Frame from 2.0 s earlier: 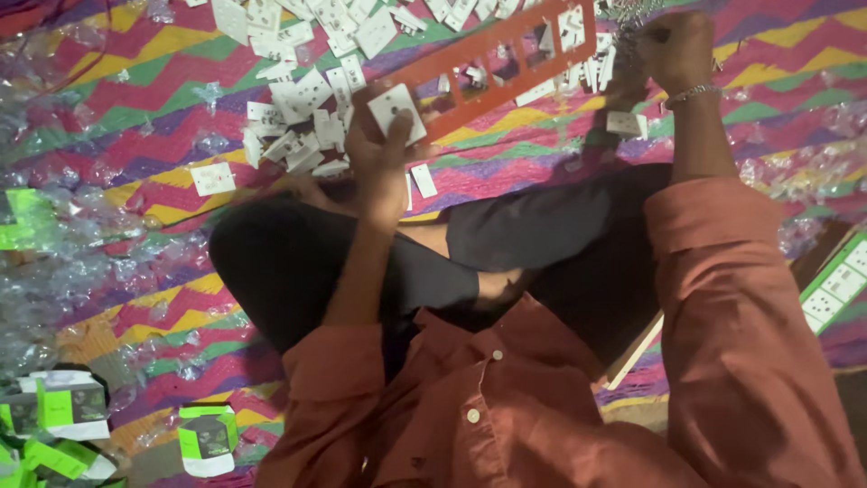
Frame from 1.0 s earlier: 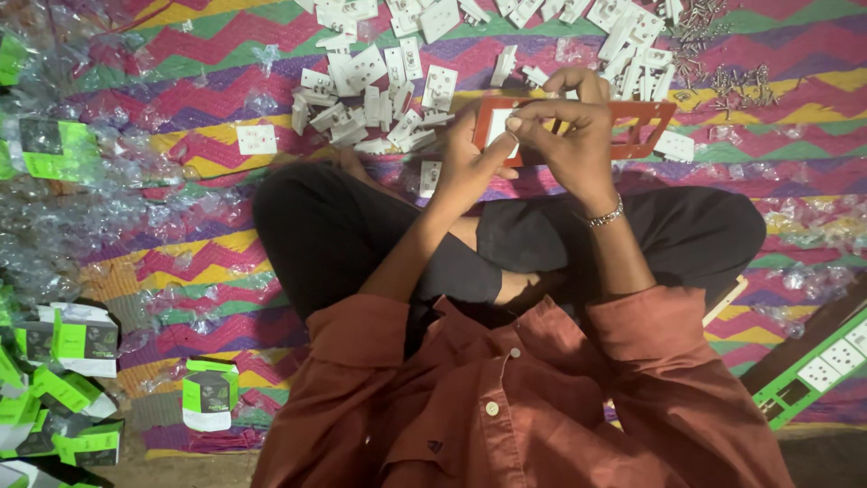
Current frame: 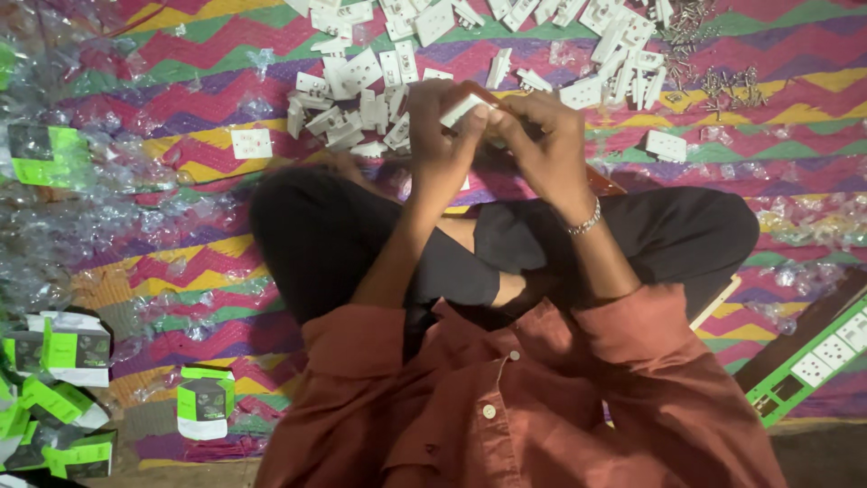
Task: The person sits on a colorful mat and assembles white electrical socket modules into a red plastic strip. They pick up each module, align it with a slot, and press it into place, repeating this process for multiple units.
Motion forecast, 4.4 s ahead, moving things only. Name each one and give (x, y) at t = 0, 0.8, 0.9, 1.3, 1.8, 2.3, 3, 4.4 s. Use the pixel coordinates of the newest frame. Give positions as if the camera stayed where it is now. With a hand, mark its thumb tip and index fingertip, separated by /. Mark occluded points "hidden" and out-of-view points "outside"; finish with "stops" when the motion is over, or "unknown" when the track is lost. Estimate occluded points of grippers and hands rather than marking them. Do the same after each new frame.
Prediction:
red plastic strip with slots: (531, 146) (382, 252) (392, 257) (402, 255) (406, 249) (408, 252) (473, 253) (488, 265)
white socket module: (466, 111) (400, 119) (404, 118) (423, 121) (426, 121) (428, 123) (483, 144) (491, 143)
left hand: (483, 108)/(459, 85) (376, 94)/(405, 91) (382, 97)/(409, 96) (396, 93)/(425, 90) (400, 89)/(432, 94) (403, 98)/(436, 95) (465, 120)/(486, 113) (485, 130)/(493, 123)
right hand: (490, 110)/(494, 100) (677, 60)/(685, 59) (669, 65)/(681, 60) (686, 51)/(695, 69) (702, 50)/(715, 51) (688, 53)/(694, 66) (512, 138)/(514, 132) (506, 134)/(510, 138)

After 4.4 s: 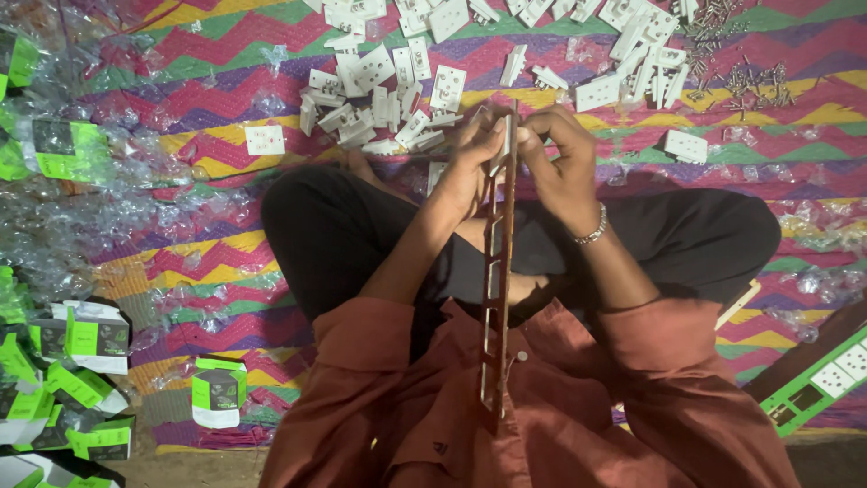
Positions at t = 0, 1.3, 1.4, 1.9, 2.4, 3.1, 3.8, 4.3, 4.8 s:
red plastic strip with slots: (499, 264) (500, 272) (495, 271) (489, 272) (476, 268) (543, 14) outside (470, 3) (480, 4)
white socket module: (504, 141) (503, 153) (498, 152) (496, 156) (481, 161) (432, 100) (487, 135) (480, 133) (488, 128)
left hand: (499, 127)/(507, 120) (495, 150)/(513, 130) (491, 145)/(505, 131) (489, 144)/(507, 133) (472, 138)/(490, 142) (446, 109)/(439, 90) (491, 133)/(488, 110) (489, 129)/(480, 101) (501, 120)/(493, 91)
right hand: (519, 132)/(523, 137) (524, 133)/(525, 148) (521, 141)/(521, 149) (518, 142)/(518, 146) (500, 144)/(502, 146) (586, 119)/(515, 100) (665, 39)/(678, 38) (716, 57)/(732, 59) (725, 39)/(738, 58)

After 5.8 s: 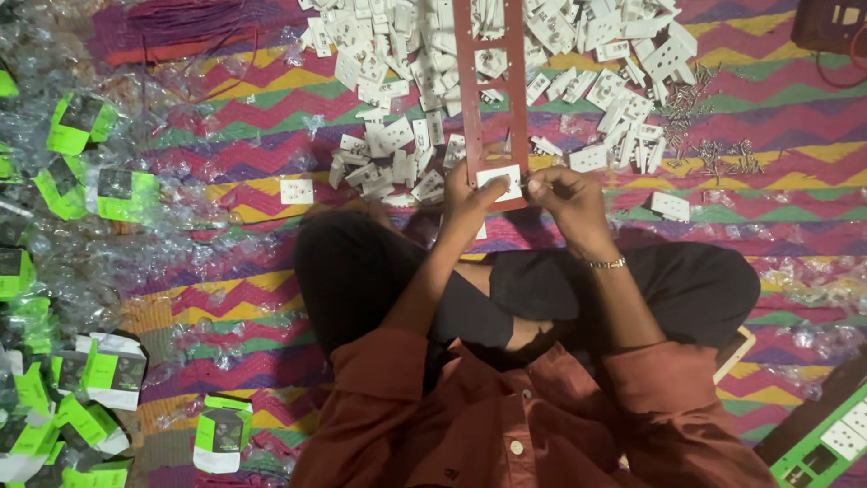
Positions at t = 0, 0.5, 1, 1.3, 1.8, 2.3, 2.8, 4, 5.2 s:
red plastic strip with slots: (493, 79) (499, 84) (489, 84) (465, 95) (482, 95) (499, 100) (487, 99) (496, 109) (515, 106)
left hand: (505, 181)/(501, 151) (507, 186)/(504, 153) (515, 185)/(505, 159) (503, 187)/(489, 155) (478, 174)/(486, 148) (477, 184)/(494, 157) (472, 181)/(487, 153) (483, 179)/(496, 153) (494, 190)/(506, 163)
right hand: (533, 184)/(530, 185) (523, 189)/(525, 189) (528, 183)/(524, 168) (510, 208)/(504, 177) (710, 137)/(719, 139) (715, 136)/(727, 144) (743, 136)/(742, 137) (572, 204)/(567, 201) (518, 198)/(519, 192)

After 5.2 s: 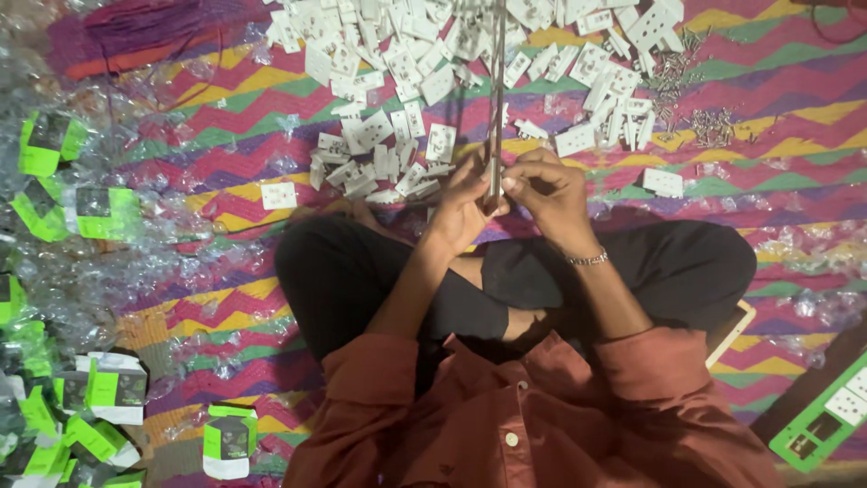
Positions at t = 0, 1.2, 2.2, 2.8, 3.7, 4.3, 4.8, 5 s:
left hand: (481, 177)/(493, 148) (492, 182)/(497, 145) (481, 182)/(493, 153) (479, 181)/(492, 150) (479, 186)/(495, 162) (487, 188)/(500, 166) (487, 185)/(496, 159) (501, 185)/(483, 137)
right hand: (507, 184)/(507, 178) (512, 175)/(510, 177) (504, 175)/(502, 180) (503, 182)/(500, 181) (503, 178)/(504, 184) (508, 173)/(508, 187) (508, 176)/(507, 186) (516, 165)/(510, 179)

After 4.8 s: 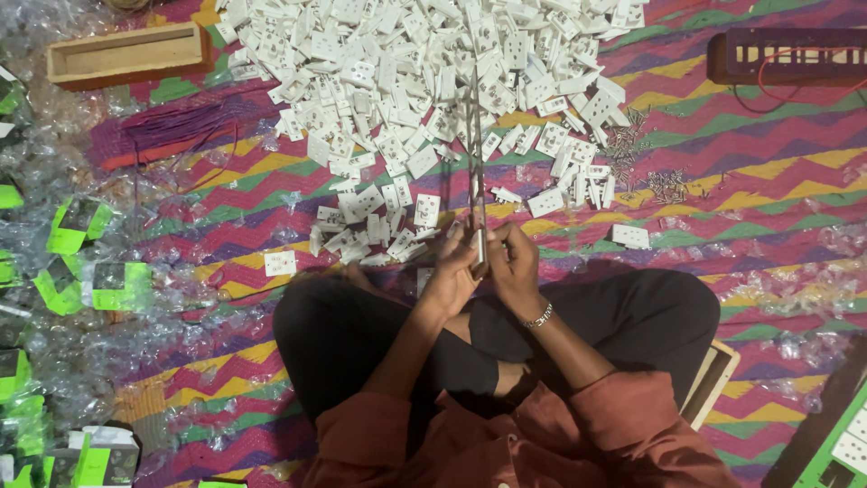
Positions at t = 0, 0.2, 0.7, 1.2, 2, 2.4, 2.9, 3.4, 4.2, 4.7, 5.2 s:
red plastic strip with slots: (477, 165) (470, 159) (435, 144) (448, 153) (491, 154) (498, 158) (488, 161) (471, 179) (478, 183) (467, 179) (449, 174)
white socket module: (478, 247) (478, 248) (465, 234) (468, 237) (484, 229) (486, 234) (478, 227) (464, 242) (478, 247) (478, 239) (469, 239)
left hand: (473, 246)/(480, 223) (485, 246)/(467, 204) (458, 221)/(426, 193) (462, 222)/(426, 196) (472, 245)/(448, 189) (491, 240)/(478, 212) (484, 235)/(462, 192) (439, 222)/(469, 223) (461, 236)/(478, 225) (464, 237)/(476, 224) (467, 232)/(464, 215)
right hand: (492, 237)/(492, 247) (499, 227)/(495, 240) (500, 227)/(485, 225) (516, 228)/(488, 226) (507, 225)/(499, 228) (509, 225)/(498, 225) (501, 232)/(495, 219) (474, 264)/(470, 233) (478, 265)/(483, 237) (488, 252)/(493, 237) (499, 245)/(490, 237)

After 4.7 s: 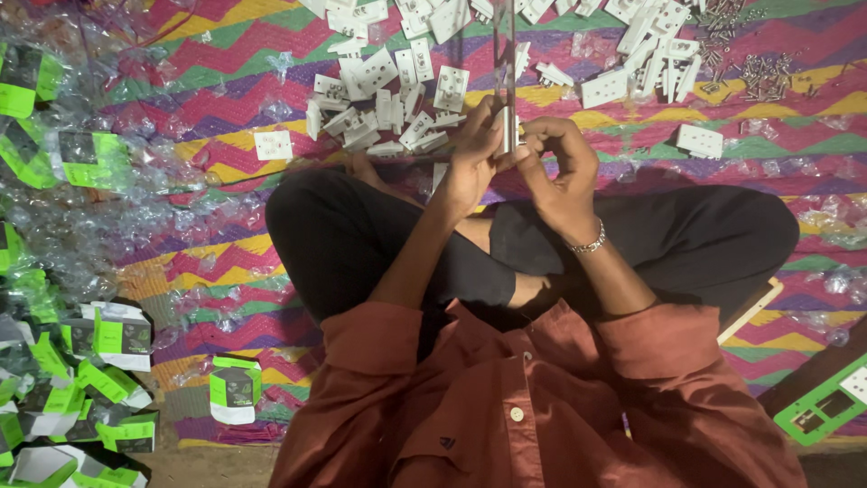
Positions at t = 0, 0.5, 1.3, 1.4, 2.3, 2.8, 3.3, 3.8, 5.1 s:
red plastic strip with slots: (505, 47) (482, 39) (506, 46) (505, 46) (510, 40) (539, 47) outside stops
white socket module: (509, 130) (497, 130) (506, 138) (504, 138) (506, 131) (516, 140) (517, 156) stops
left hand: (493, 127)/(507, 110) (497, 121)/(494, 98) (510, 127)/(508, 107) (509, 125)/(505, 105) (512, 120)/(507, 100) (521, 131)/(518, 107) (524, 149)/(522, 130) stops
right hand: (520, 148)/(528, 130) (532, 139)/(522, 129) (528, 128)/(523, 121) (525, 129)/(520, 118) (529, 128)/(516, 126) (532, 129)/(516, 132) (531, 153)/(526, 155) (530, 151)/(525, 148) (535, 147)/(530, 151)

